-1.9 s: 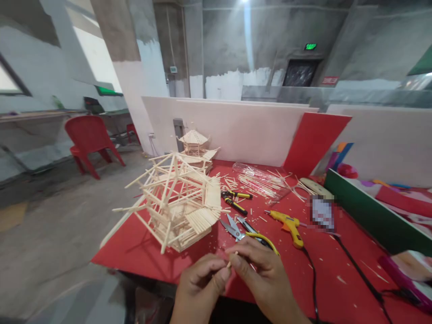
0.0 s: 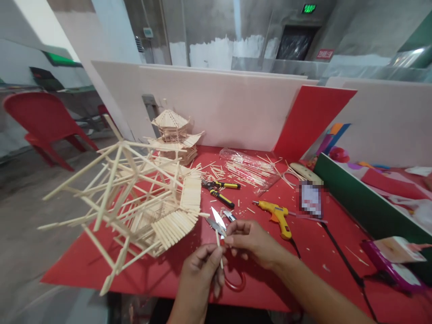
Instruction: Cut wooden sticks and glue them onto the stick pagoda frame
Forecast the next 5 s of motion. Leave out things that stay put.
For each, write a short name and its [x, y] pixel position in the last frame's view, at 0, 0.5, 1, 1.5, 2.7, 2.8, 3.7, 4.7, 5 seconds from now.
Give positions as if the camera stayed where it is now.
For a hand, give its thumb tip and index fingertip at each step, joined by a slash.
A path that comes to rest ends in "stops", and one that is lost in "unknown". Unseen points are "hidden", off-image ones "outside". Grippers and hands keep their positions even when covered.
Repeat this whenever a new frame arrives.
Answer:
short wooden stick: [219, 248] [212, 253] [209, 285] [212, 254] [225, 257] [230, 259] [229, 258] [230, 263] [227, 256]
short wooden stick: [225, 236] [216, 247] [214, 269] [218, 260] [228, 259] [234, 264] [232, 260] [232, 265] [229, 257]
left hand: [223, 248]/[225, 258] [217, 259]/[219, 263] [215, 275]/[209, 273] [218, 247]/[219, 256] [239, 255]/[233, 260] [245, 260]/[242, 264] [241, 266]/[238, 270] [243, 265]/[240, 269] [240, 263]/[237, 268]
right hand: [226, 240]/[228, 236] [214, 253]/[212, 261] [224, 265]/[214, 262] [219, 280]/[215, 260] [241, 256]/[233, 251] [237, 254]/[231, 252] [230, 247]/[228, 260] [228, 250]/[227, 258] [234, 246]/[231, 257]

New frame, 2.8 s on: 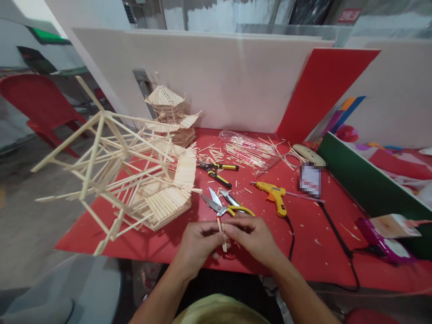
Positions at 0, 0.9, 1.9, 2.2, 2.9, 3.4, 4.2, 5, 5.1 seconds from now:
scissors with red and yellow handles: [226, 211] [226, 211] [226, 211] [226, 211] [226, 211] [226, 211] [226, 211] [218, 230] [229, 238]
short wooden stick: [221, 231] [220, 230] [221, 235] [218, 229] [204, 227] [200, 222] [208, 217] [191, 231] [191, 233]
short wooden stick: [224, 236] [223, 232] [223, 236] [221, 230] [207, 229] [202, 224] [211, 218] [194, 234] [193, 235]
left hand: [234, 232]/[232, 236] [231, 237]/[229, 241] [232, 236]/[230, 240] [229, 234]/[228, 239] [213, 235]/[212, 241] [207, 230]/[206, 235] [216, 220]/[214, 224] [198, 239]/[198, 230] [198, 243]/[197, 235]
right hand: [227, 226]/[222, 226] [220, 220]/[220, 232] [219, 224]/[219, 231] [226, 220]/[222, 231] [236, 223]/[237, 213] [235, 224]/[228, 214] [220, 174]/[221, 166] [234, 244]/[227, 214] [239, 245]/[235, 217]

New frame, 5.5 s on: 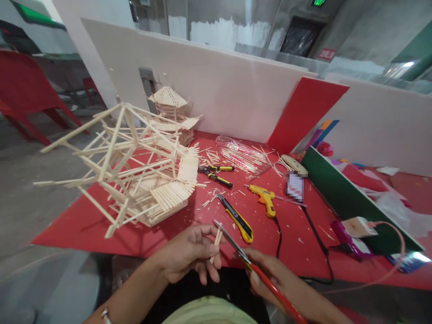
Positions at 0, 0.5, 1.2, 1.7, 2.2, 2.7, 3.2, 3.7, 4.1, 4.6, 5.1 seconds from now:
scissors with red and yellow handles: [251, 265] [252, 260] [251, 266] [250, 271] [246, 270] [243, 269] [245, 243] [256, 221] [255, 217] [252, 220] [251, 221]
short wooden stick: [216, 241] [217, 244] [214, 249] [215, 252] [211, 253] [208, 253] [214, 231] [227, 214] [227, 213] [225, 215] [225, 217]
short wooden stick: [218, 243] [219, 244] [216, 251] [217, 253] [213, 253] [210, 253] [216, 231] [229, 215] [229, 213] [227, 215] [227, 217]
left hand: [225, 249]/[220, 245] [225, 253]/[226, 248] [220, 259]/[225, 254] [224, 260]/[223, 256] [220, 259]/[222, 257] [215, 259]/[218, 256] [222, 237]/[223, 233] [235, 218]/[235, 217] [234, 216]/[236, 215] [233, 218]/[235, 218] [234, 220]/[234, 218]
right hand: [249, 276]/[237, 269] [248, 276]/[238, 265] [249, 278]/[238, 269] [251, 284]/[239, 265] [251, 285]/[238, 268] [246, 282]/[236, 267] [250, 257]/[241, 240] [260, 236]/[250, 224] [258, 231]/[249, 226] [255, 232]/[250, 236] [253, 232]/[247, 237]

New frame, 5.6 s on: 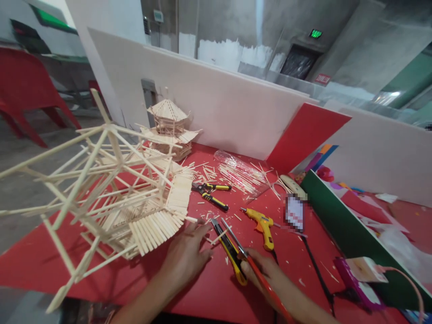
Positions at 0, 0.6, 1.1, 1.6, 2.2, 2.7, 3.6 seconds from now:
scissors with red and yellow handles: [250, 261] [248, 268] [248, 270] [248, 270] [249, 272] [250, 276] hidden
short wooden stick: [220, 237] [229, 234] [232, 239] [235, 243] [234, 244] [228, 247] [226, 250]
left hand: [211, 249]/[214, 233] [227, 238]/[224, 258] [233, 246]/[230, 266] [239, 248]/[234, 267] [232, 247]/[231, 271] [231, 246]/[231, 261] [229, 250]/[225, 269]
right hand: [242, 263]/[238, 266] [242, 276]/[239, 271] [246, 280]/[239, 270] [248, 282]/[239, 264] [248, 291]/[237, 271] [247, 303]/[236, 280] unknown

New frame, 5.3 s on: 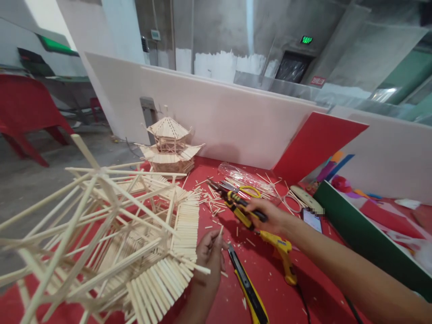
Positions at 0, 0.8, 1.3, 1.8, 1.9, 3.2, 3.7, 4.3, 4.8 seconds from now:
black and yellow pliers: hidden [275, 294] [274, 295] [271, 293] [272, 293] [273, 304] [243, 246] [225, 211] [225, 211]
yellow hot glue gun: [281, 249] [281, 249] [281, 249] [281, 249] [281, 249] [281, 249] [281, 249] [282, 250] [291, 250]
yellow and black utility knife: [248, 288] [248, 288] [248, 288] [244, 294] [244, 294] [246, 302] stops
short wooden stick: [220, 234] [241, 257] [244, 259] hidden hidden [241, 269] [238, 252] [230, 268] outside
left hand: [222, 234]/[223, 232] [244, 264]/[248, 277] [239, 267]/[248, 281] [246, 270]/[252, 286] [247, 269]/[252, 290] [244, 269]/[243, 289] [244, 256]/[241, 257] [239, 276]/[234, 279] outside

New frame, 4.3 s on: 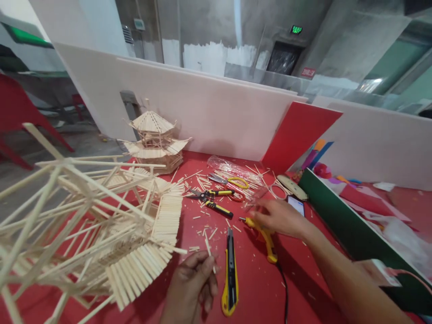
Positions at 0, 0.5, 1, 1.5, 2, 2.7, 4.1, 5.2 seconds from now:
yellow hot glue gun: [263, 234] [274, 242] outside [169, 306] [152, 305] [151, 301] outside outside
short wooden stick: [210, 252] outside [94, 316] [96, 307] [100, 317] [105, 303] [104, 305] [103, 306]
left hand: [216, 258]/[214, 262] outside outside [100, 314]/outside [97, 311]/outside [104, 308]/[102, 308] [109, 307]/[107, 306] [107, 307]/[106, 308]
right hand: [251, 214]/[257, 215] [273, 245]/[273, 248] [208, 315]/[213, 291] [187, 312]/[198, 307] [173, 306]/[182, 308] [171, 300]/[182, 299] [157, 310]/[166, 295] [165, 308]/[170, 292]

